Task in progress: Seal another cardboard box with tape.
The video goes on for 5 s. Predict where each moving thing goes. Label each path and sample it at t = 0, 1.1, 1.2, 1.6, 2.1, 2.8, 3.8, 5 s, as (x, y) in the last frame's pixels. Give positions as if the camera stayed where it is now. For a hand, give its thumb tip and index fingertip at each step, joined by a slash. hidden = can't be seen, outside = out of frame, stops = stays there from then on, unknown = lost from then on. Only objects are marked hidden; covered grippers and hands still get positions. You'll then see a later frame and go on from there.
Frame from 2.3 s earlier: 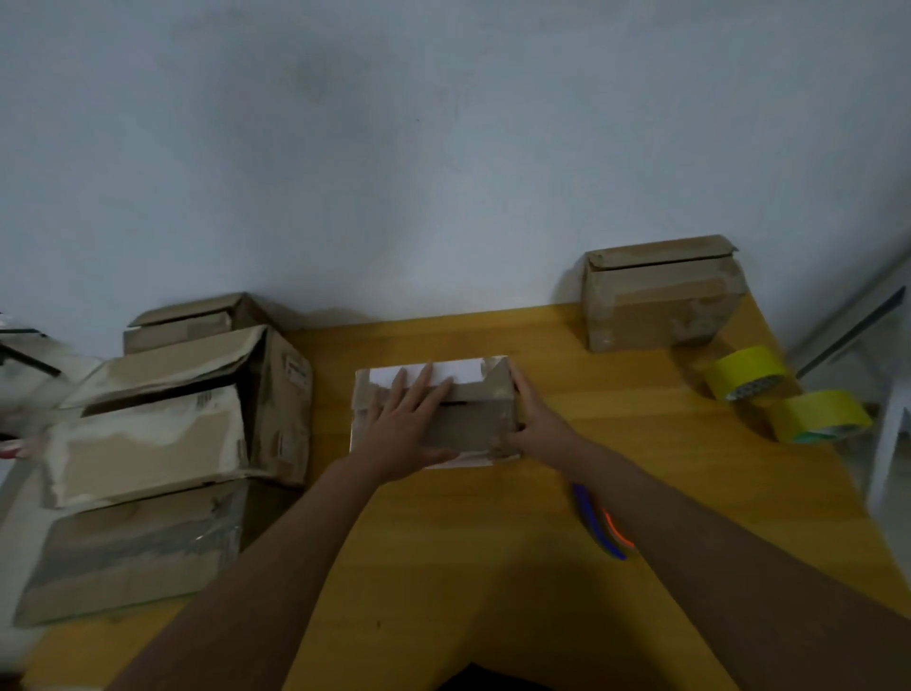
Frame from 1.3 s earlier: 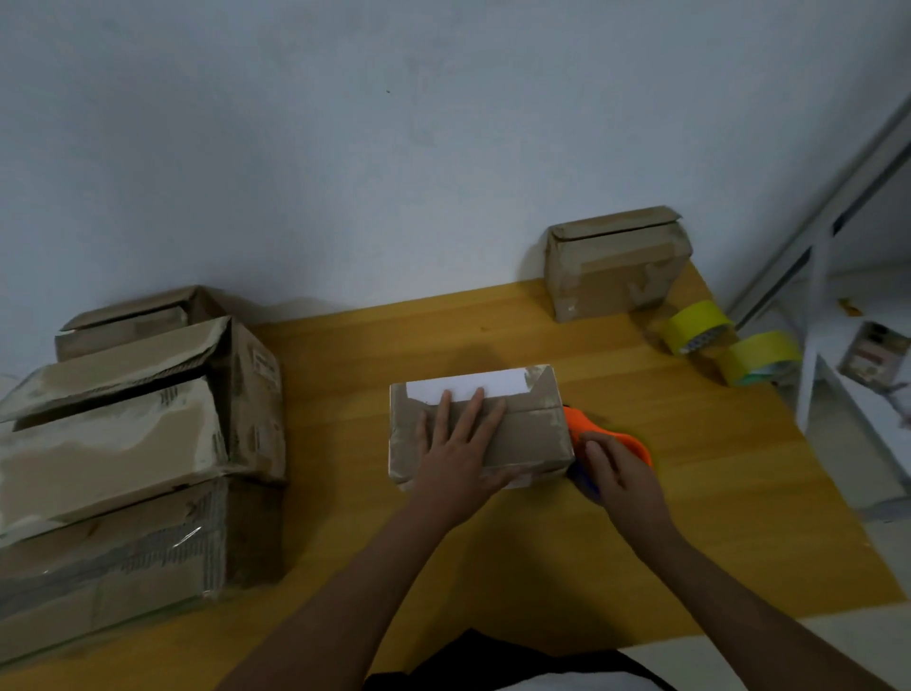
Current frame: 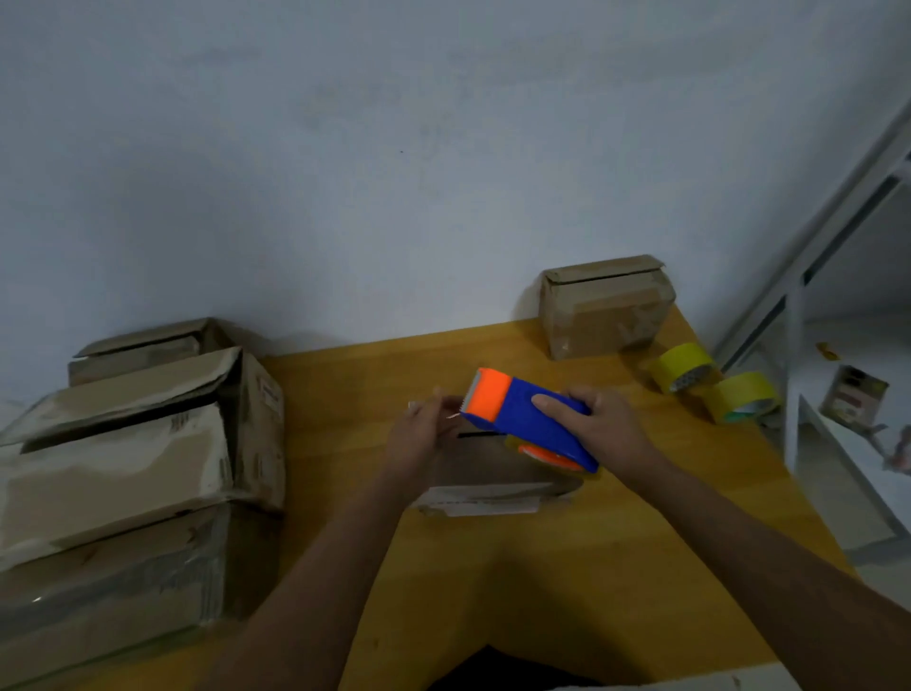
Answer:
small cardboard box with white label: (491, 464) (491, 464) (491, 464) (491, 464) (491, 464) (491, 464) (485, 454) (494, 439)
blue and orange tape dispenser: (530, 420) (520, 411) (533, 412) (539, 420) (556, 410) (538, 419) (532, 417) (577, 415)
left hand: (442, 392)/(466, 404) (433, 388)/(440, 395) (411, 386)/(417, 395) (403, 397)/(411, 403) (343, 407)/(351, 413) (376, 436)/(368, 445) (411, 460)/(408, 454) (482, 488)/(468, 399)
right hand: (536, 399)/(558, 428) (517, 390)/(551, 414) (526, 391)/(558, 413) (534, 403)/(531, 389) (542, 389)/(540, 386) (513, 401)/(528, 390) (501, 397)/(530, 401) (553, 396)/(570, 400)

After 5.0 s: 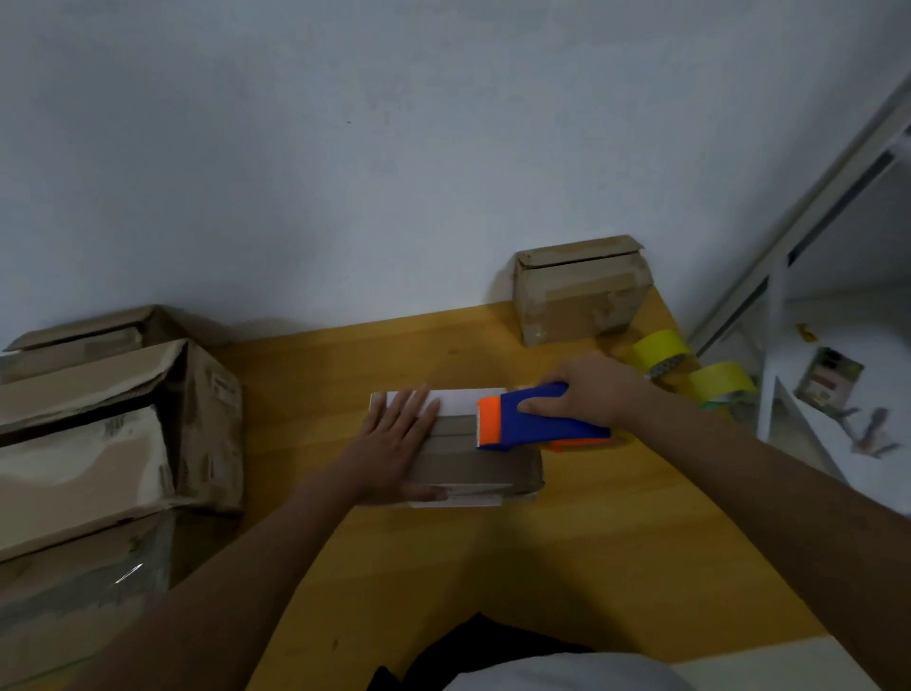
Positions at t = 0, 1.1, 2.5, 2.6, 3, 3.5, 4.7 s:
small cardboard box with white label: (455, 445) (487, 426) (478, 422) (477, 424) (480, 434) (467, 447) (439, 447)
blue and orange tape dispenser: (544, 419) (640, 438) (592, 446) (592, 446) (596, 440) (667, 493) (598, 501)
left hand: (446, 491)/(434, 396) (518, 490)/(496, 393) (558, 450)/(497, 385) (557, 451)/(498, 385) (561, 449)/(498, 383) (553, 464)/(498, 392) (450, 535)/(467, 446)
right hand: (518, 400)/(539, 401) (637, 424)/(630, 421) (582, 421)/(600, 428) (580, 421)/(603, 429) (578, 417)/(617, 431) (647, 467)/(673, 477) (505, 522)/(514, 493)

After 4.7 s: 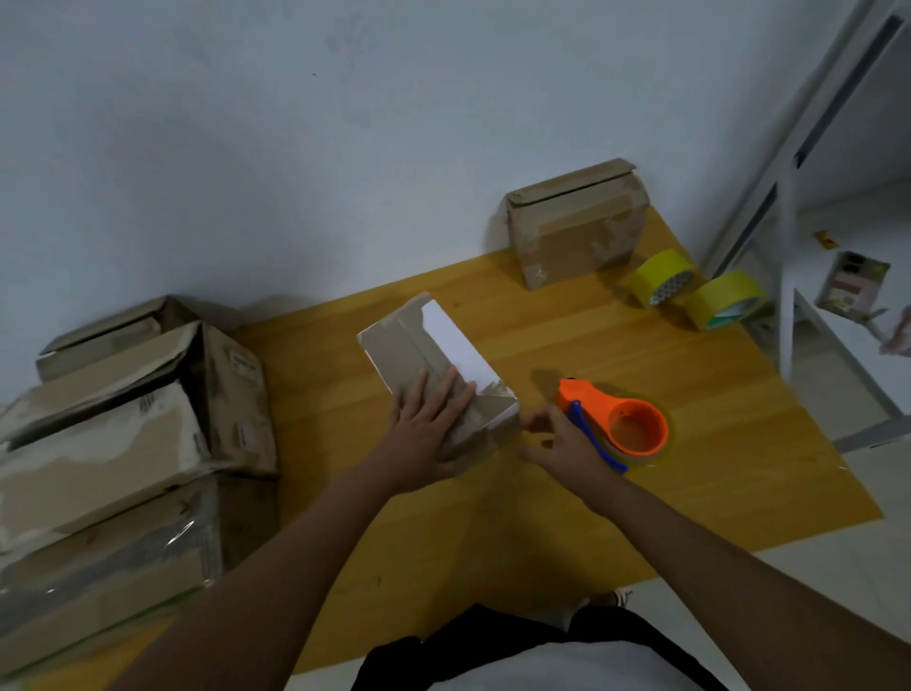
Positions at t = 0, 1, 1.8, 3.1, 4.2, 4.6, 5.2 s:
small cardboard box with white label: (437, 378) (438, 372) (440, 376) (449, 362) stops
blue and orange tape dispenser: (612, 423) (612, 423) (612, 423) (603, 381) (488, 365) (494, 366) (533, 329)
left hand: (466, 468)/(471, 384) (481, 465)/(468, 383) (462, 475)/(466, 393) (460, 451)/(475, 376) (428, 370)/(440, 371) (427, 372)/(442, 373) (452, 337)/(467, 338)
right hand: (517, 451)/(524, 424) (487, 445)/(487, 437) (545, 442)/(523, 432) (622, 359)/(619, 360) (483, 339)/(478, 330) (487, 341)/(478, 336) (533, 301)/(539, 296)

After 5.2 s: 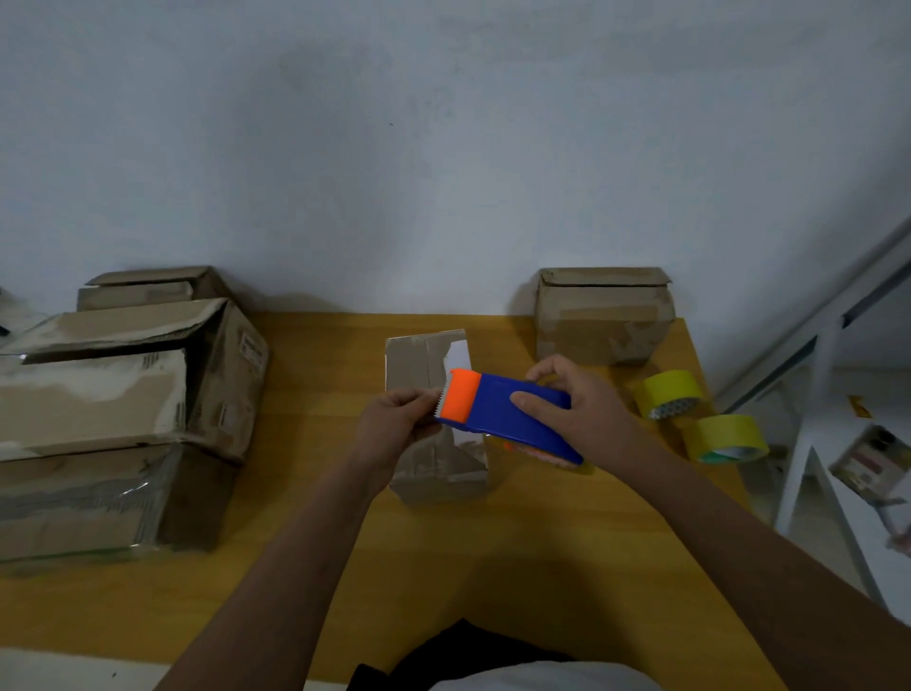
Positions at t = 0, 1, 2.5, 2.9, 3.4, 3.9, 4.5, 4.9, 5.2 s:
blue and orange tape dispenser: (510, 415) (559, 451) (594, 468) (589, 469) (589, 470) (592, 470) (605, 460) (640, 470) (624, 468)
left hand: (436, 393)/(450, 399) (377, 418)/(388, 423) (395, 468)/(376, 473) (398, 468)/(379, 475) (433, 464)/(421, 420) (476, 500)/(485, 462) (494, 460)/(493, 413) (502, 461)/(497, 413) (505, 466)/(496, 417)
right hand: (516, 389)/(525, 385) (552, 419)/(557, 423) (580, 440)/(581, 436) (577, 445)/(580, 442) (575, 448)/(579, 445) (579, 448)/(583, 444) (597, 443)/(594, 436) (629, 452)/(626, 443) (610, 454)/(610, 438)

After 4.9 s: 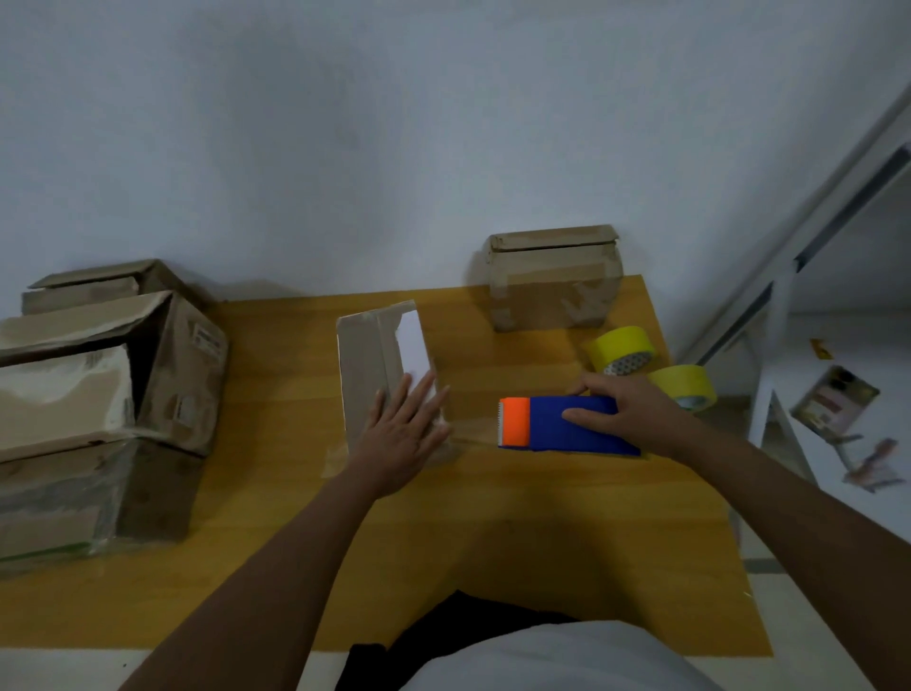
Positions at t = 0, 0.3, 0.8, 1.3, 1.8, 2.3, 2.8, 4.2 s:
blue and orange tape dispenser: (567, 426) (555, 425) (510, 421) (553, 427) (553, 439) stops
left hand: (444, 429)/(444, 383) (450, 434)/(444, 387) (448, 430)/(445, 383) (435, 417)/(442, 379) (423, 408)/(438, 378) (422, 412)/(435, 384) (424, 446)/(433, 389) (444, 444)/(432, 400)
right hand: (565, 410)/(565, 401) (551, 413)/(553, 399) (509, 406)/(521, 398) (540, 421)/(561, 405) (479, 432)/(479, 401) (480, 434)/(481, 438) (483, 430)/(480, 435) (478, 425)/(480, 445)

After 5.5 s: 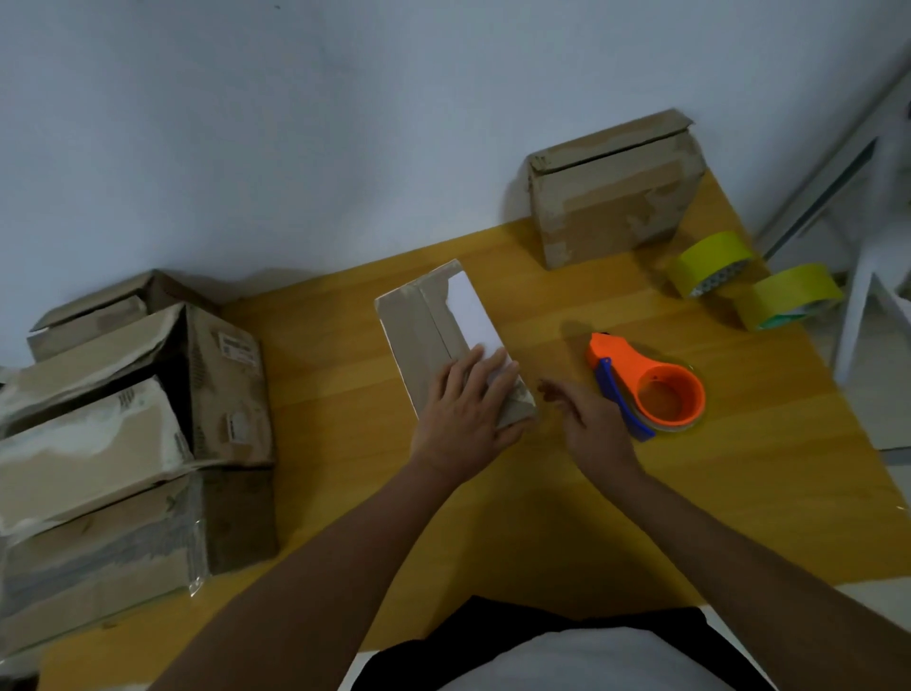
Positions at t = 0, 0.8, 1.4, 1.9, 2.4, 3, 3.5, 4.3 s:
small cardboard box with white label: (451, 346) (454, 352) (445, 372) (438, 366) (435, 364) (442, 361) stops
left hand: (525, 420)/(506, 365) (522, 440)/(511, 365) (365, 408)/(385, 412) (396, 449)/(398, 458) (408, 436)/(417, 446) (407, 425)/(415, 426) (428, 451)/(420, 417) (423, 413)/(403, 377)
right hand: (563, 407)/(544, 376) (531, 424)/(524, 386) (492, 420)/(493, 410) (439, 442)/(457, 417) (432, 444)/(451, 414) (434, 437)/(449, 404) (433, 433)/(447, 405) (518, 366)/(541, 342)

